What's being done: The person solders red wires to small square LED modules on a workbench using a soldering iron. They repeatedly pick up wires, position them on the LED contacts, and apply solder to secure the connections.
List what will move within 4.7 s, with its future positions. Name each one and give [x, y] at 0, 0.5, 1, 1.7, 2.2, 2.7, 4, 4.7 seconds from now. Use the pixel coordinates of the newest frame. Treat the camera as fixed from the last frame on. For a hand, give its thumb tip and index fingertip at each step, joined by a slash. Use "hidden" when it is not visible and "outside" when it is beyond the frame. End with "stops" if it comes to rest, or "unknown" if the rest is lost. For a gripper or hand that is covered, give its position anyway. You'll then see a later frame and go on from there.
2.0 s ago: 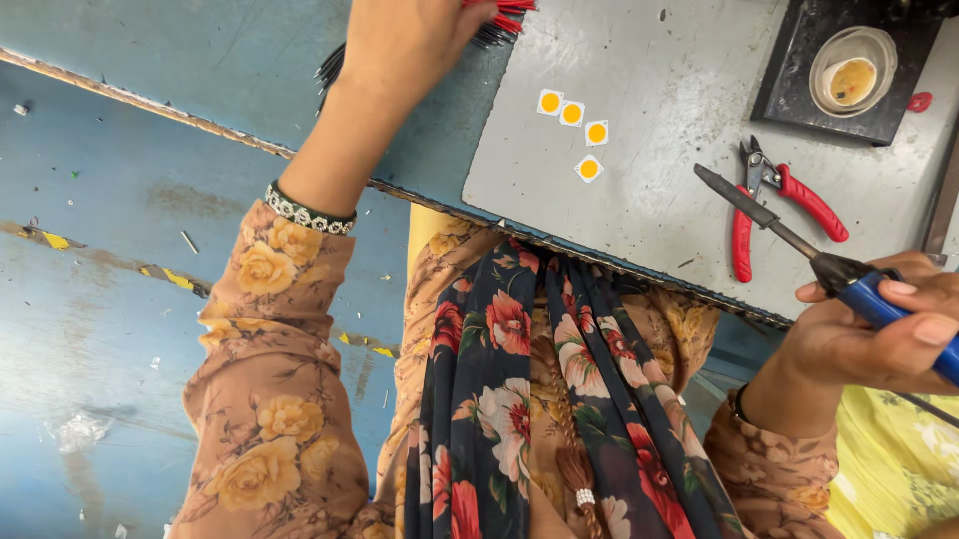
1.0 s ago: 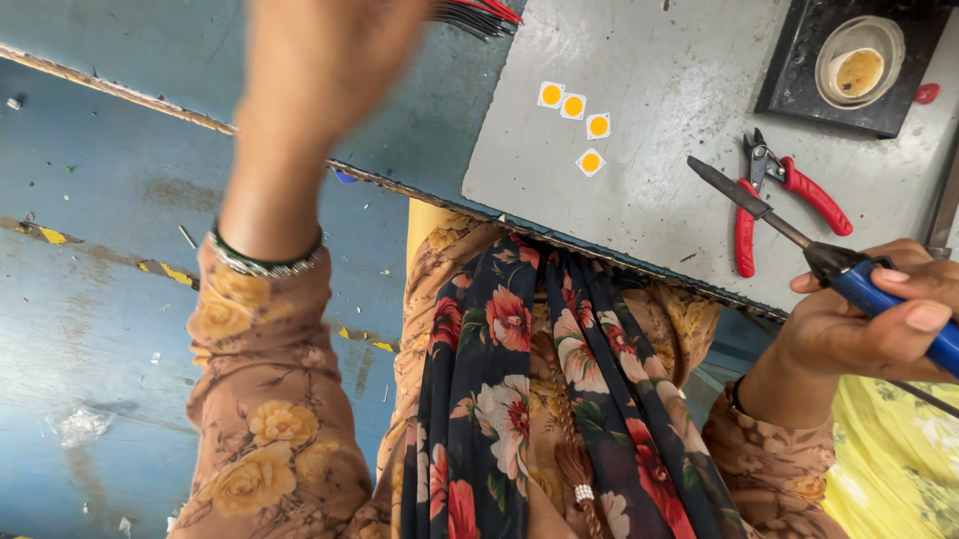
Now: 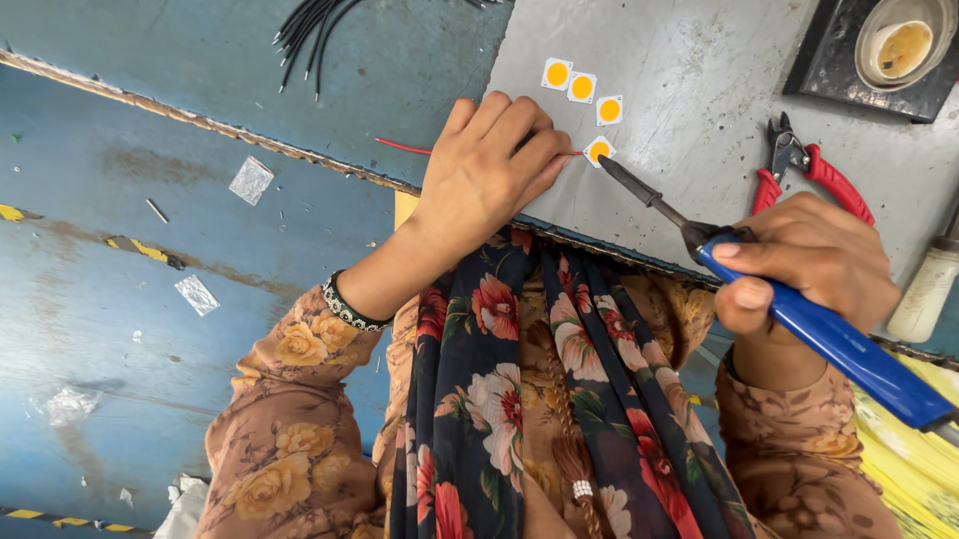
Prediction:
blue-handled soldering iron: [722, 255] [705, 250] [700, 248] [688, 246] [698, 246] [682, 244] [673, 241] [648, 249]
short red wire: [423, 151] [421, 154] [418, 156] [418, 158] [419, 162] [417, 172] stops
left hand: [565, 156]/[561, 145] [560, 156]/[558, 148] [560, 159]/[552, 153] [560, 158]/[550, 151] [560, 161]/[546, 152] [557, 162]/[544, 152] [551, 153]/[548, 149] [546, 152]/[545, 148]
right hand: [740, 271]/[745, 240] [711, 269]/[724, 237] [706, 271]/[720, 235] [686, 268]/[705, 237] [710, 268]/[723, 233] [687, 259]/[713, 232] [688, 249]/[708, 234] [642, 241]/[667, 246]

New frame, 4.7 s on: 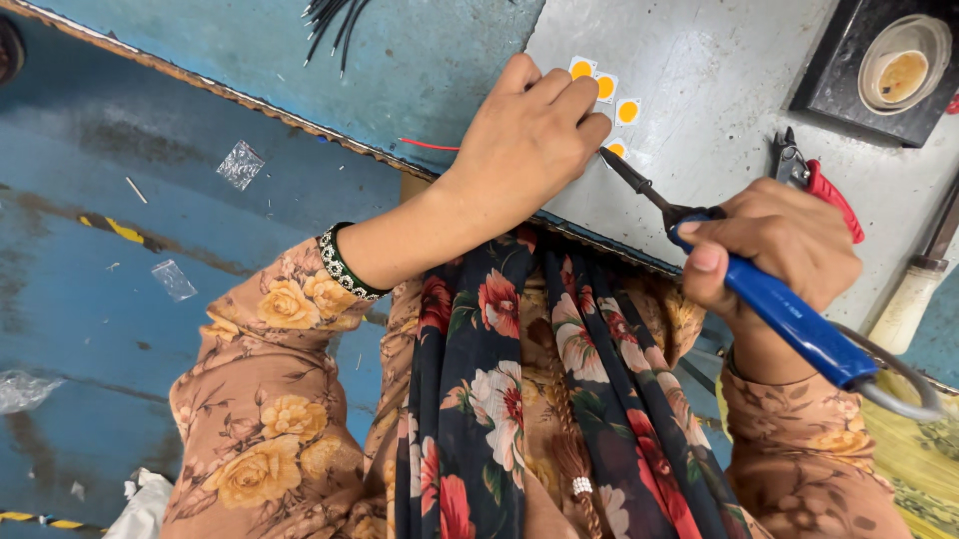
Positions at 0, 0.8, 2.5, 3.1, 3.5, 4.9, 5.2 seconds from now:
blue-handled soldering iron: [698, 235] [727, 235] [903, 242] [892, 240] [893, 240] [855, 235] [832, 234]
short red wire: hidden hidden hidden hidden hidden [495, 65] [475, 107]
square white and yellow LED module: [628, 111] [628, 111] [628, 111] [628, 111] [628, 111] [644, 131] [638, 134]
right hand: [698, 225]/[714, 234] [761, 244]/[770, 236] outside/[935, 251] outside/[938, 246] outside/[949, 239] [925, 248]/[899, 233] [892, 244]/[883, 229]

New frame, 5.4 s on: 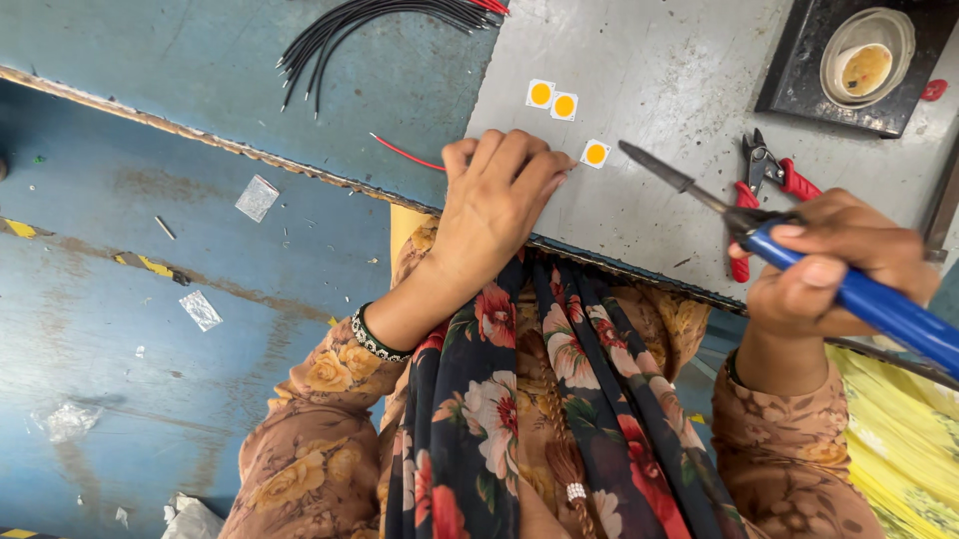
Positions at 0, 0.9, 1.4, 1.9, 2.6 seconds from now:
blue-handled soldering iron: [769, 240] [709, 245] [689, 247] [681, 247] [689, 251]
right hand: [828, 259]/[818, 229] [720, 267]/[735, 232] [690, 257]/[702, 238] [681, 255]/[695, 240] [693, 261]/[703, 245]

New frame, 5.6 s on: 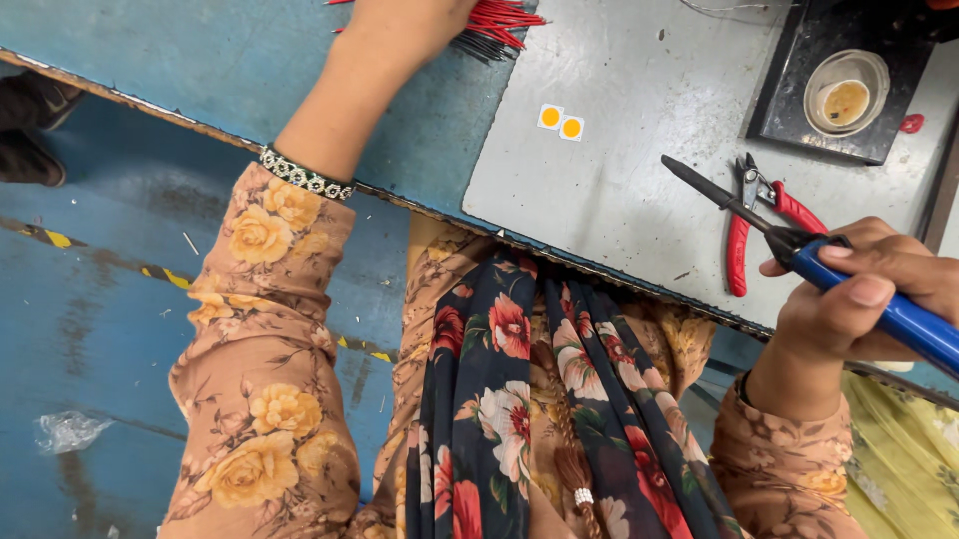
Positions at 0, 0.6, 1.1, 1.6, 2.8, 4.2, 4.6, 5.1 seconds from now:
blue-handled soldering iron: [815, 260] [812, 259] [807, 254] [789, 249] [802, 253] [680, 250] [673, 252] [678, 241]
short red wire: hidden hidden hidden [421, 104] [477, 115] [439, 175] stops
square white and yellow LED module: [571, 127] [571, 127] [571, 127] [571, 127] [588, 177] stops
right hand: [879, 261]/[862, 241] [863, 269]/[856, 251] [860, 266]/[844, 251] [843, 252]/[820, 248] [857, 263]/[844, 245] [683, 261]/[690, 243] [674, 253]/[682, 245] [683, 245]/[692, 233]

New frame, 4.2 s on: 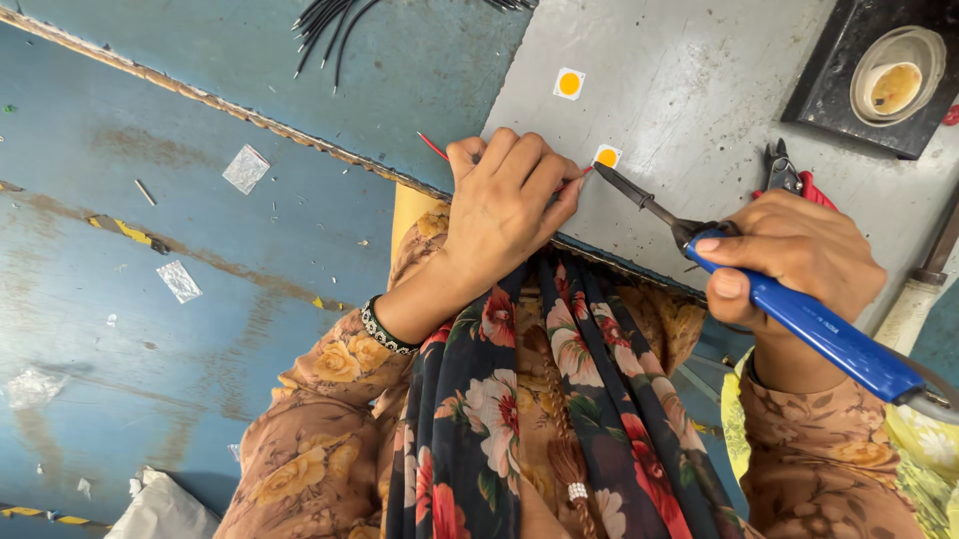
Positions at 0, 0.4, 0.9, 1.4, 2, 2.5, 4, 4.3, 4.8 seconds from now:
blue-handled soldering iron: [707, 250] [700, 252] [707, 240] [694, 240] [831, 194] outside outside [954, 35] [951, 37]
right hand: [712, 265]/[718, 242] [702, 255]/[709, 243] [714, 248]/[721, 230] [697, 245]/[706, 239] [901, 201]/[887, 178] outside outside outside outside

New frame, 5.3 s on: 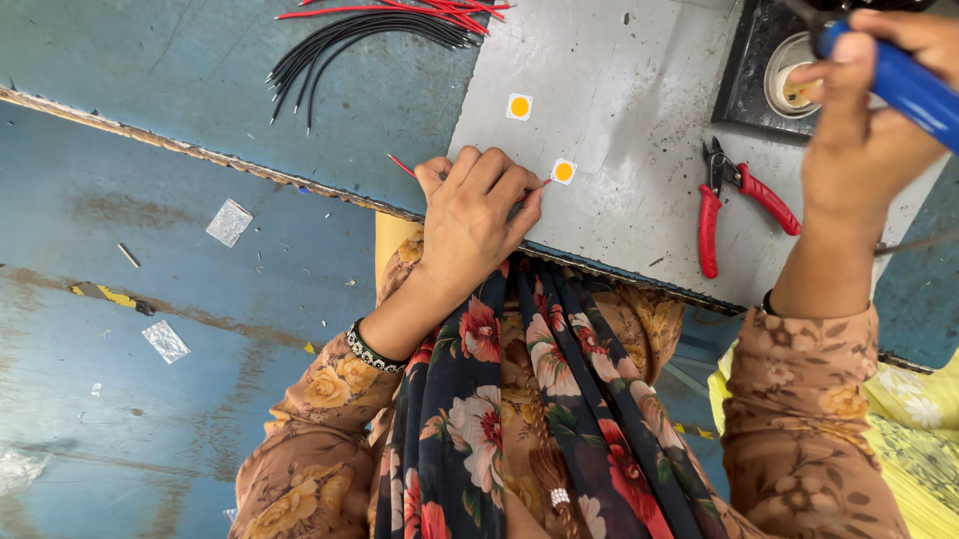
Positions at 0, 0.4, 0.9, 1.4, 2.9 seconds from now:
blue-handled soldering iron: [839, 42] [827, 51] [752, 183] [657, 244] [696, 246]
right hand: [859, 58]/[868, 40] [856, 53]/[858, 48] [828, 168]/[801, 163] [663, 261]/[669, 236] [720, 261]/[724, 234]

